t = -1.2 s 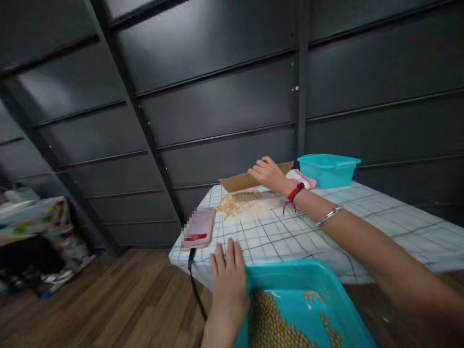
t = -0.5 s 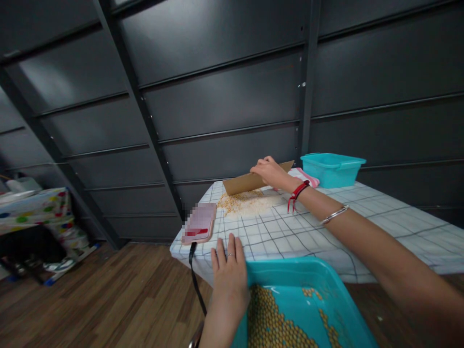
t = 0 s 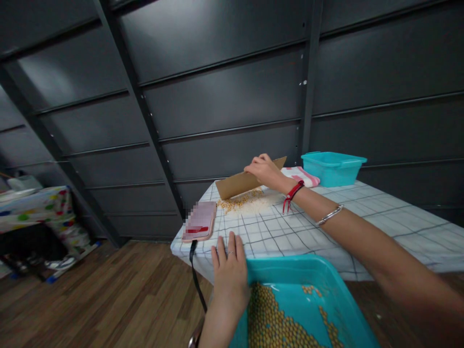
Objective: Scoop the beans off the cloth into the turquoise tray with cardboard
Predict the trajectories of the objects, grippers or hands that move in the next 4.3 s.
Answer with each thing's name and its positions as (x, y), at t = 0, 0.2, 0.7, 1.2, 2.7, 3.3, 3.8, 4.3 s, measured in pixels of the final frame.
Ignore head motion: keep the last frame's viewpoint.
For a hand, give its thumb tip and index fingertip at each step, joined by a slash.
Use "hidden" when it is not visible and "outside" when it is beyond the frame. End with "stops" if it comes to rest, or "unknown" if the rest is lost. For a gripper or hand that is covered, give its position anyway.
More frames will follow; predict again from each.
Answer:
brown cardboard sheet: (249, 181) (247, 184) (247, 183) (245, 189) (235, 199) (245, 192) (244, 198) (245, 191)
right hand: (250, 171)/(246, 175) (250, 175)/(244, 180) (252, 171)/(244, 176) (256, 176)/(247, 181) (246, 180)/(242, 186) (257, 173)/(250, 177) (254, 178)/(248, 183) (258, 170)/(251, 175)

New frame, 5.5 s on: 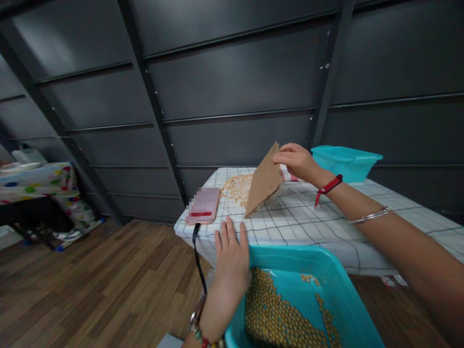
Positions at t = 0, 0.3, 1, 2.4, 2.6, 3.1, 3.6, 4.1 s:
brown cardboard sheet: (265, 181) (262, 178) (272, 177) (292, 174) (291, 177) (293, 180) (295, 182) (296, 183)
right hand: (279, 160)/(269, 165) (276, 157)/(267, 162) (296, 160)/(284, 160) (298, 165)/(291, 165) (298, 167)/(291, 167) (300, 169)/(292, 169) (301, 170)/(293, 171) (303, 170)/(297, 171)

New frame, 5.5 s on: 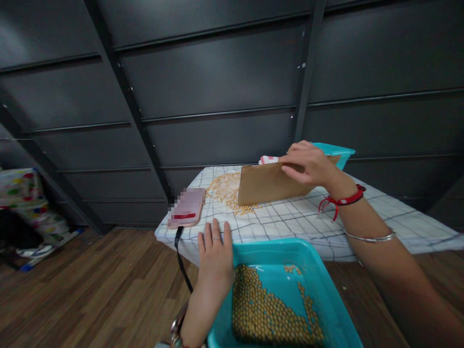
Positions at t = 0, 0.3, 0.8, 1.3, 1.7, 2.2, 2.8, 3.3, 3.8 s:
brown cardboard sheet: (281, 181) (285, 178) (285, 188) (291, 191) (299, 190) (303, 192) (311, 193) (318, 196) (324, 207)
right hand: (283, 167)/(278, 167) (287, 170)/(281, 171) (293, 184)/(284, 189) (306, 185)/(293, 192) (315, 185)/(301, 190) (321, 197)/(305, 199) (330, 190)/(311, 193) (339, 191)/(319, 194) (354, 200)/(326, 203)

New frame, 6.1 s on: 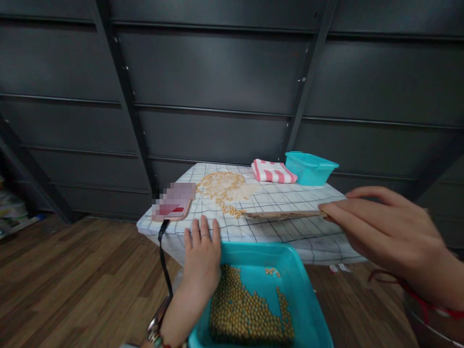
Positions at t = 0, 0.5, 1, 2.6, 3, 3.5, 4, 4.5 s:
brown cardboard sheet: (312, 215) (299, 207) (296, 207) (298, 208) (293, 215) (299, 224) (309, 223) (296, 205)
right hand: (343, 215)/(321, 214) (311, 201)/(298, 203) (311, 203)/(295, 206) (317, 203)/(300, 205) (315, 208)/(300, 211) (325, 218)/(305, 219) (347, 224)/(324, 215) (309, 202)/(294, 203)

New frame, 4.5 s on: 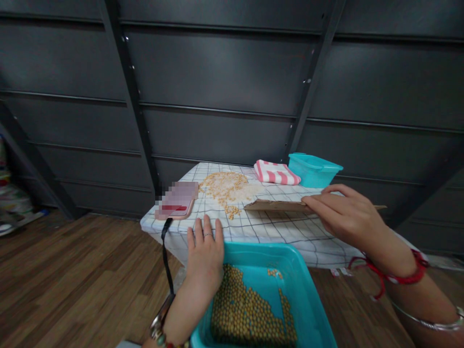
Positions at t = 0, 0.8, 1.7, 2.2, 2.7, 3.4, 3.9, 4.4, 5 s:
brown cardboard sheet: (303, 206) (285, 203) (286, 213) (284, 215) (288, 218) (288, 219) (298, 232) (310, 220) (291, 201)
right hand: (316, 203)/(301, 204) (297, 201)/(285, 200) (304, 210)/(288, 212) (300, 212)/(286, 213) (312, 217)/(297, 217) (309, 216)/(297, 217) (330, 230)/(309, 228) (340, 224)/(317, 216) (302, 198)/(291, 198)

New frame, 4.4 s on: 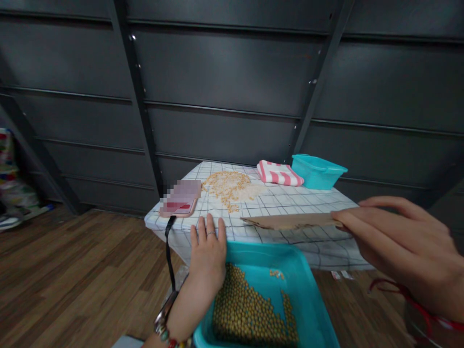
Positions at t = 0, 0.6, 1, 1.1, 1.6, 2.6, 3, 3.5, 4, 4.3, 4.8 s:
brown cardboard sheet: (319, 220) (298, 201) (274, 197) (273, 198) (282, 203) (282, 210) (283, 214) (288, 214) (297, 222) (300, 219) (300, 211)
right hand: (349, 226)/(327, 217) (310, 199)/(298, 199) (285, 194)/(275, 195) (284, 195)/(274, 197) (293, 202)/(284, 201) (296, 209)/(286, 208) (299, 214)/(289, 214) (303, 213)/(290, 211) (326, 224)/(306, 221) (328, 222)/(309, 219) (321, 214)/(311, 213)

